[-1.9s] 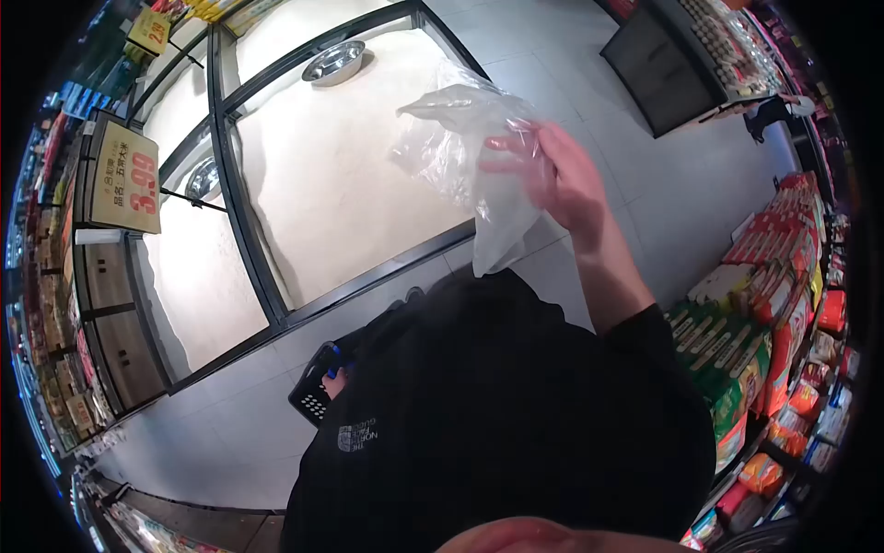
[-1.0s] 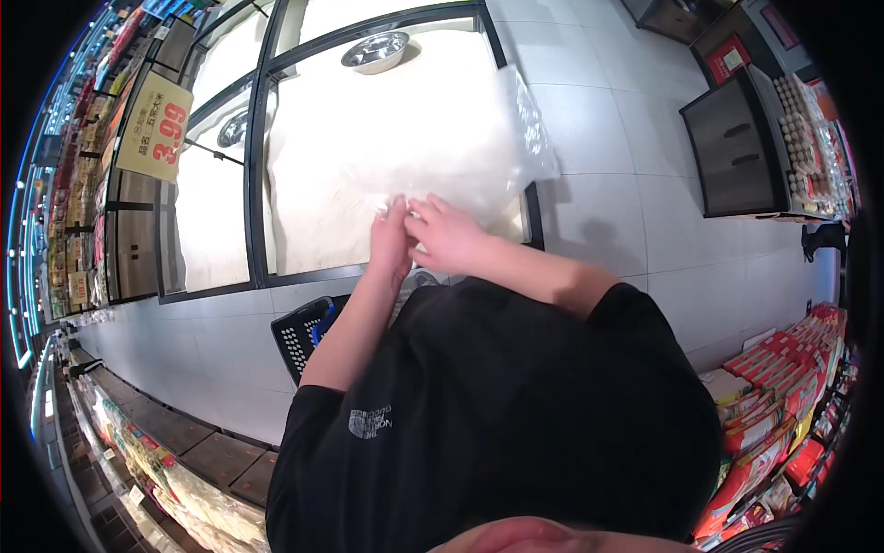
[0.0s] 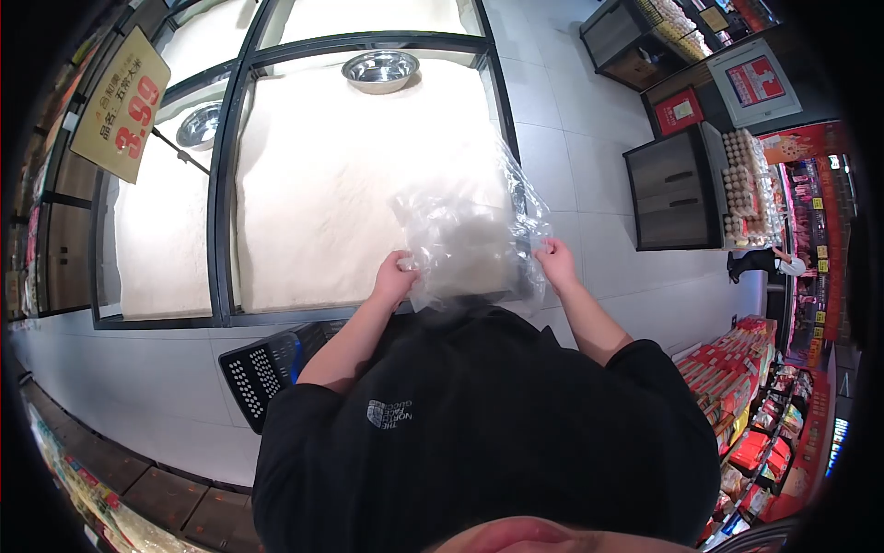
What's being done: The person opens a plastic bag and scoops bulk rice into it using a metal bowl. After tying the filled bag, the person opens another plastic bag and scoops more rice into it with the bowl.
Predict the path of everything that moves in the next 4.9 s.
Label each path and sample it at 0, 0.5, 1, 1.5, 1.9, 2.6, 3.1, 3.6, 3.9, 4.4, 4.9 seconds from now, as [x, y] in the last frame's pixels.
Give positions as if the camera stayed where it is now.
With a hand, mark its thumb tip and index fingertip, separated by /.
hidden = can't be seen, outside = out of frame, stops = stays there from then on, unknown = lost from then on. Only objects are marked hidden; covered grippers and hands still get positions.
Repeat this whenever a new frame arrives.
clear plastic bag: [470, 242] [461, 209] [463, 203] [487, 218] [493, 220] [463, 241] [485, 220] [515, 227] [530, 254] [526, 247] [487, 190]
clear plastic bag: [475, 242] [469, 208] [476, 200] [500, 215] [505, 219] [483, 247] [529, 202] [591, 176] [638, 147] [525, 152] [508, 151]
left hand: [420, 274]/[413, 258] [416, 246]/[402, 244] [422, 246]/[405, 249] [432, 267]/[421, 264] [435, 264]/[422, 258] [493, 255]/[472, 251] [490, 226]/[458, 225] [504, 251]/[495, 224] [520, 272]/[514, 259] [513, 262]/[504, 252] [488, 216]/[469, 207]
right hand: [534, 250]/[545, 237] [518, 167]/[530, 142] [519, 190]/[519, 177] [538, 195]/[536, 184] [536, 193]/[532, 180] [482, 242]/[465, 229] [513, 190]/[510, 188] [554, 133]/[547, 138] [589, 106]/[578, 106] [480, 186]/[467, 180] [505, 113]/[493, 112]

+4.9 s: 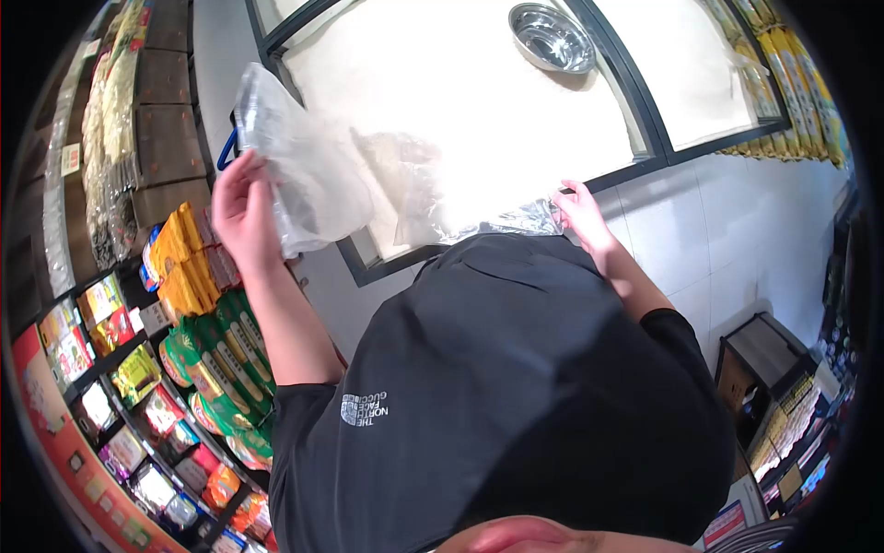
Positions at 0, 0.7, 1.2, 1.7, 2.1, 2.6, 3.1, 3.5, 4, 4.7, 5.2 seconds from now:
clear plastic bag: [304, 166] [293, 200] [325, 192] [408, 183] [427, 162] [456, 139] [462, 135] [460, 139] [461, 134] [479, 128] [477, 127]
clear plastic bag: [490, 207] [494, 188] [471, 193] [460, 193] [487, 164] [487, 163] [410, 168] stops
metal bowl: [552, 39] [552, 39] [552, 39] [552, 39] [552, 39] [552, 39] [552, 39] [551, 38] [570, 50] [602, 116] [579, 127]
left hand: [258, 174]/[248, 152] [213, 239]/[197, 236] [303, 184]/[314, 176] [421, 151]/[416, 165] [435, 139]/[428, 149] [465, 144]/[455, 152] [462, 134]/[454, 148] [453, 142]/[446, 150] [459, 140]/[454, 149] [492, 120]/[479, 128] [485, 122]/[478, 132]
right hand: [552, 193]/[560, 183] [551, 171]/[545, 148] [528, 172]/[526, 134] [482, 171]/[474, 128] [541, 159]/[535, 127] [527, 134]/[523, 119] [541, 121]/[541, 121] [570, 63]/[567, 78] [596, 68]/[607, 82] [621, 121]/[624, 120] [605, 138]/[606, 107]

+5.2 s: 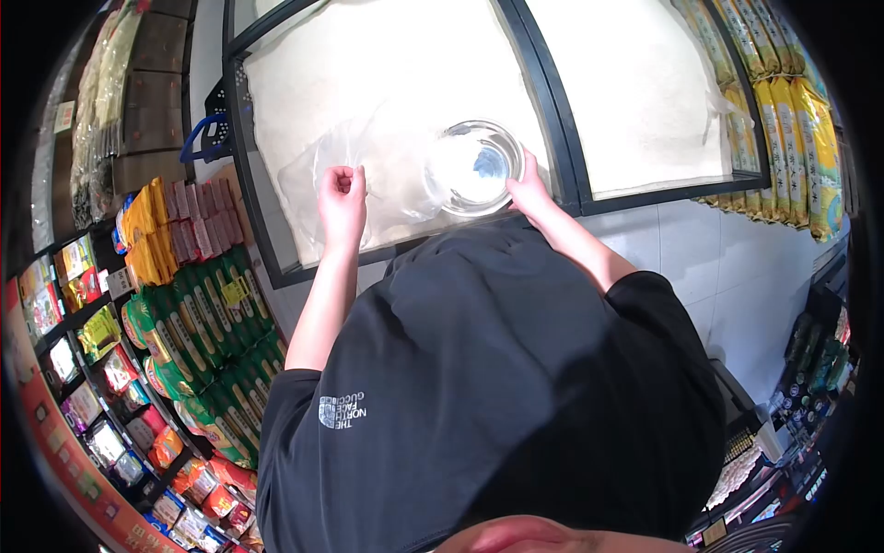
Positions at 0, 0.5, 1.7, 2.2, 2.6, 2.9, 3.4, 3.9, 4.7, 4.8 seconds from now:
clear plastic bag: [352, 173] [367, 164] [351, 179] [378, 165] [392, 160] [406, 167] [393, 162] [378, 162] stops
metal bowl: [475, 169] [484, 136] [383, 142] [442, 135] [521, 159] [508, 151] [494, 163] stops
left hand: [360, 168]/[355, 176] [384, 157]/[377, 162] [390, 172]/[383, 174] [386, 169]/[382, 175] [377, 166]/[372, 171] [372, 166]/[366, 171] [367, 158]/[362, 161] [365, 165]/[360, 169] [339, 159]/[337, 165] [336, 164]/[331, 170]
right hand: [507, 181]/[520, 146] [532, 156]/[544, 113] [428, 154]/[402, 118] [503, 156]/[504, 101] [549, 192]/[548, 143] [519, 184]/[527, 141] unknown

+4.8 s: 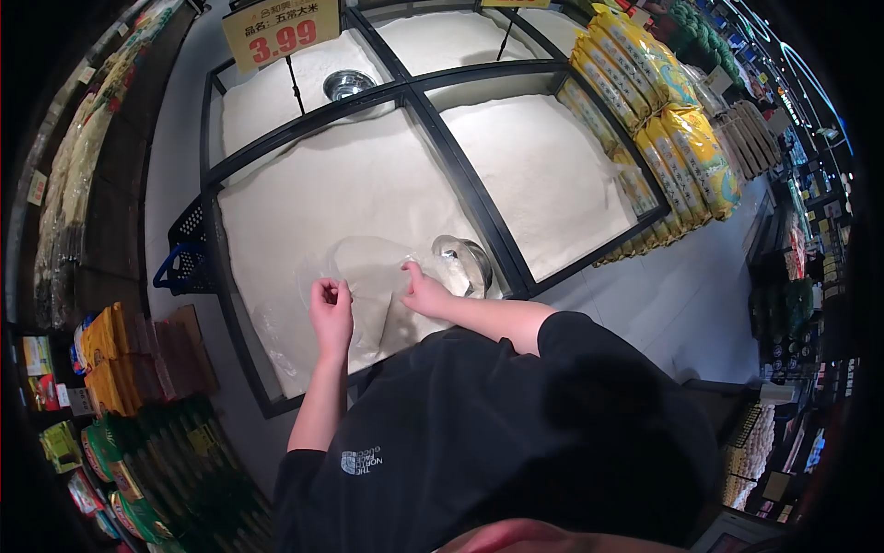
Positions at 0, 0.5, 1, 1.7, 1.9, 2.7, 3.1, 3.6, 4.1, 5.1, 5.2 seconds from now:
clear plastic bag: [367, 283] [370, 286] [379, 279] [370, 271] [374, 265] [379, 286] [383, 285] [397, 276] [397, 276] [416, 264] [413, 267]
metal bowl: [464, 265] [461, 267] [461, 270] [440, 232] [421, 238] [381, 262] [391, 253] [463, 223] [456, 240] [483, 250] [483, 244]
left hand: [342, 282]/[338, 287] [334, 289]/[328, 283] [365, 286]/[363, 275] [386, 291]/[392, 285] [392, 291]/[399, 284] [398, 313]/[405, 304] [393, 315]/[400, 303] [394, 320]/[402, 307] [401, 326]/[410, 313] [411, 311]/[421, 300] [412, 312]/[422, 301]
right hand: [404, 300]/[401, 271] [474, 270]/[476, 238] [492, 276]/[491, 249] [479, 249]/[481, 212] [456, 255]/[460, 219] [425, 275]/[397, 244] [441, 271]/[421, 237] [484, 247]/[472, 221] [476, 257]/[470, 226] [511, 273]/[518, 243] [514, 268]/[520, 235]

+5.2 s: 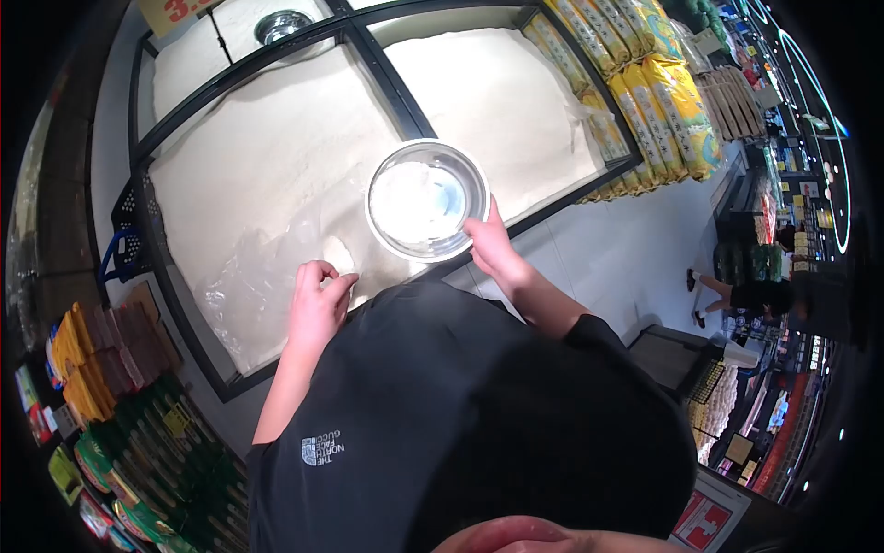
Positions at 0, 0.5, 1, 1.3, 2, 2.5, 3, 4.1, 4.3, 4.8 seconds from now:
clear plastic bag: [343, 238] [335, 251] [325, 250] [317, 256] [339, 246] [339, 250] [333, 257] [245, 317] [228, 327] [164, 352]
metal bowl: [427, 200] [384, 230] [330, 230] [322, 239] [404, 202] [400, 214] [392, 215] [395, 232] stops
left hand: [345, 289]/[355, 278] [356, 293]/[365, 282] [366, 295]/[376, 284] [357, 296]/[366, 282] [350, 294]/[358, 281] [346, 296]/[354, 285] [339, 314]/[350, 298] [220, 359]/[219, 353] [199, 366]/[197, 362] [134, 369]/[127, 367]
right hand: [464, 227]/[472, 187] [420, 238]/[421, 199] [373, 249]/[342, 210] [370, 253]/[331, 226] [427, 223]/[411, 193] [419, 233]/[415, 198] [372, 233]/[381, 194] [300, 292]/[297, 293] [284, 293]/[281, 294] [214, 318]/[210, 309]

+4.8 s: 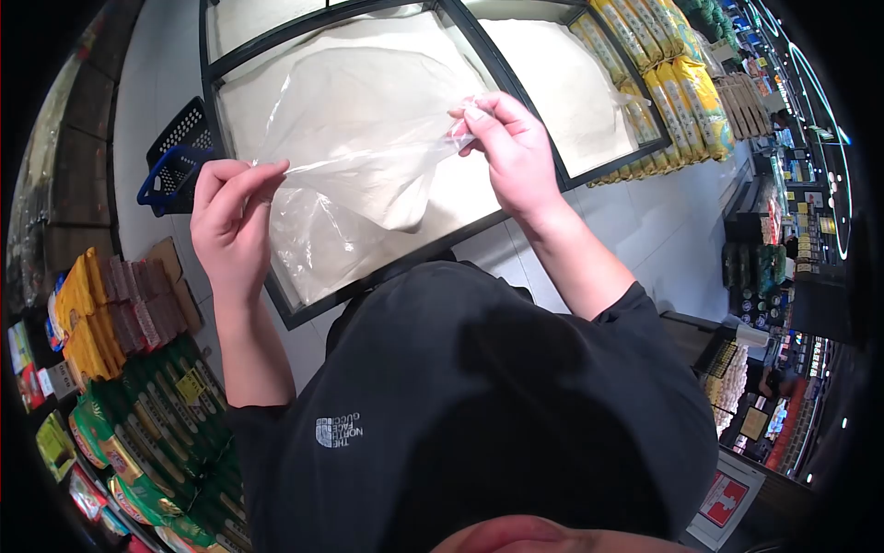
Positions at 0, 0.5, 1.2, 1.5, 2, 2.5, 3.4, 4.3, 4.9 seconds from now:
clear plastic bag: [366, 145] [321, 155] [337, 210] [354, 209] [373, 208] [367, 217] [360, 213] [472, 148] [452, 167]
clear plastic bag: [318, 238] [318, 238] [318, 238] [318, 238] [318, 238] [318, 238] [318, 238] [326, 225] [329, 179]
left hand: [276, 180]/[279, 163] [224, 206]/[220, 192] [293, 234]/[299, 222] [348, 240]/[356, 232] [354, 242]/[362, 231] [344, 241]/[349, 230] [400, 265]/[414, 243] [385, 193]/[364, 186] [369, 203]/[350, 176]
right hand: [470, 112]/[455, 110] [417, 126]/[401, 125] [390, 209]/[382, 213] [420, 207]/[414, 212] [423, 208]/[425, 198] [403, 207]/[406, 212] [395, 217]/[399, 222] [520, 117]/[503, 118] [471, 137]/[460, 143]

